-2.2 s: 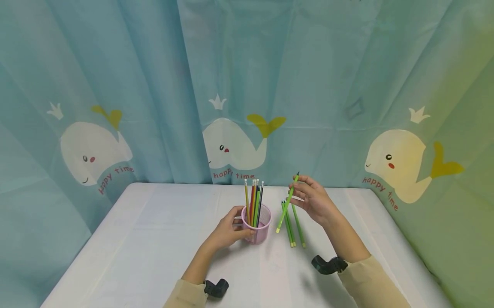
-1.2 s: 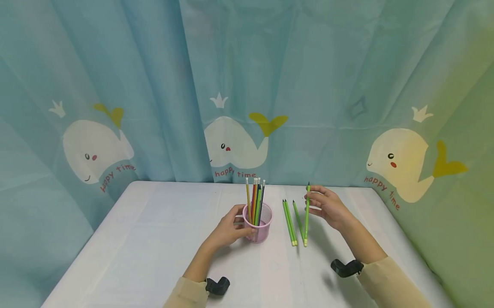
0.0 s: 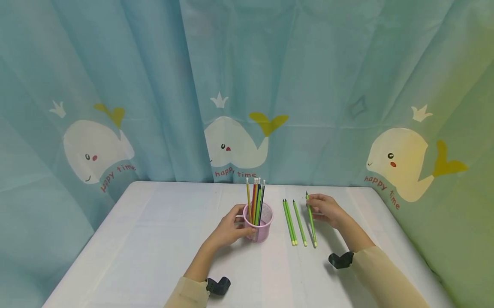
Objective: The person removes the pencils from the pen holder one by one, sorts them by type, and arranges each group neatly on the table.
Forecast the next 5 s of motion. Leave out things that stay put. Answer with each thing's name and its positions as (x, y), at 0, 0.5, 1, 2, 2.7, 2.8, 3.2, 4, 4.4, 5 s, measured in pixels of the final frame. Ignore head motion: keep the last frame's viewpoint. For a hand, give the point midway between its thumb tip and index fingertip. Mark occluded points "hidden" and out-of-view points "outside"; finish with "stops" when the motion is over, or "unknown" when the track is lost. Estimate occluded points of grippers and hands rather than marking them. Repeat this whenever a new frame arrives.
green pencil: (311, 220) (310, 220) (303, 227) stops
green pencil: (258, 206) (258, 206) (258, 206) (258, 206) (258, 206) (258, 206) (258, 208) (262, 210) (264, 211) (269, 202)
right hand: (307, 200) (307, 202) (308, 203) (277, 195) (259, 191) (259, 191) (259, 193) (262, 196) (263, 200) (270, 189)

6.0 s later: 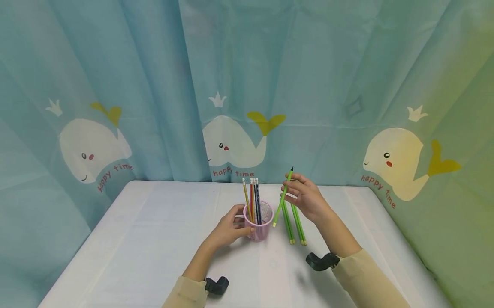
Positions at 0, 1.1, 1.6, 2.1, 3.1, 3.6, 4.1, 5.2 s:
green pencil: (283, 197) (297, 209) (307, 210) (311, 213) (313, 219) (306, 218) stops
right hand: (286, 181) (298, 193) (306, 196) (310, 197) (313, 204) (313, 203) (277, 210) (261, 211)

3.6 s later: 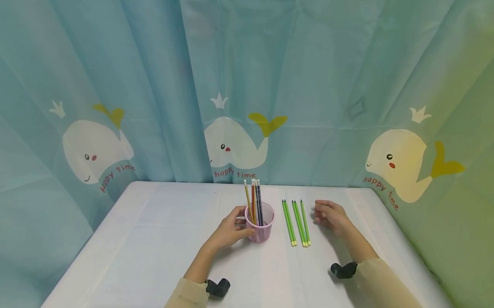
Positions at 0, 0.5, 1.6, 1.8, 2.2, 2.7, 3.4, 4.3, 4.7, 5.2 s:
left hand: (252, 220) (252, 220) (245, 210) (244, 210) (245, 210) (243, 206) (238, 200) (249, 198) (248, 199) (244, 192)
right hand: (315, 204) (278, 211) (262, 213) (260, 212) (259, 213) (260, 213) (260, 217) (259, 221) stops

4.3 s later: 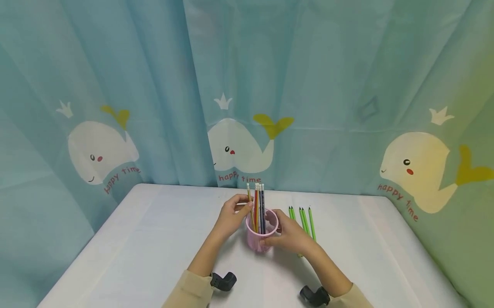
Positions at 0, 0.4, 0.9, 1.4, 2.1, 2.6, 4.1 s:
yellow pencil: (250, 209) (250, 208) (246, 204) (238, 198) (224, 199) (223, 207) (215, 225)
left hand: (253, 203) (252, 204) (247, 197) (236, 188) (226, 189) (225, 195) (219, 213)

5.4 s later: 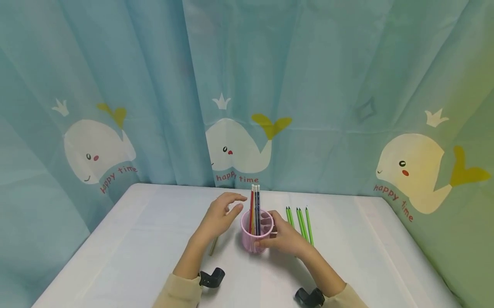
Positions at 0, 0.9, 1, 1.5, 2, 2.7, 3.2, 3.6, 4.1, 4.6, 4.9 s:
red pencil: (251, 211) (249, 211) (249, 211) (247, 206) (240, 200) (228, 194) (216, 198) (211, 206) (209, 216) (209, 221) (209, 224)
left hand: (244, 204) (253, 212) (253, 212) (249, 204) (241, 195) (225, 183) (219, 185) (217, 192) (216, 201) (217, 207) (217, 210)

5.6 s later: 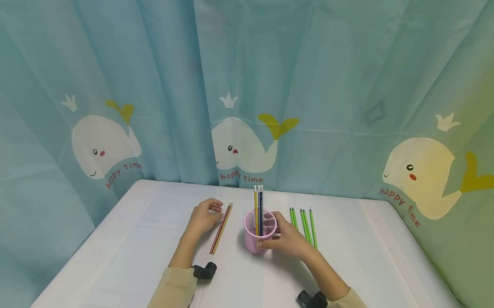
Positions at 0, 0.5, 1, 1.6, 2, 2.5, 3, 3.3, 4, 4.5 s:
yellow pencil: (256, 211) (256, 211) (256, 211) (256, 211) (257, 212) (257, 211) (256, 209) (255, 208) (250, 203) (249, 201)
left hand: (221, 211) (231, 201) (249, 205) (258, 211) (258, 211) (258, 210) (258, 208) (256, 206) (252, 200) (249, 197)

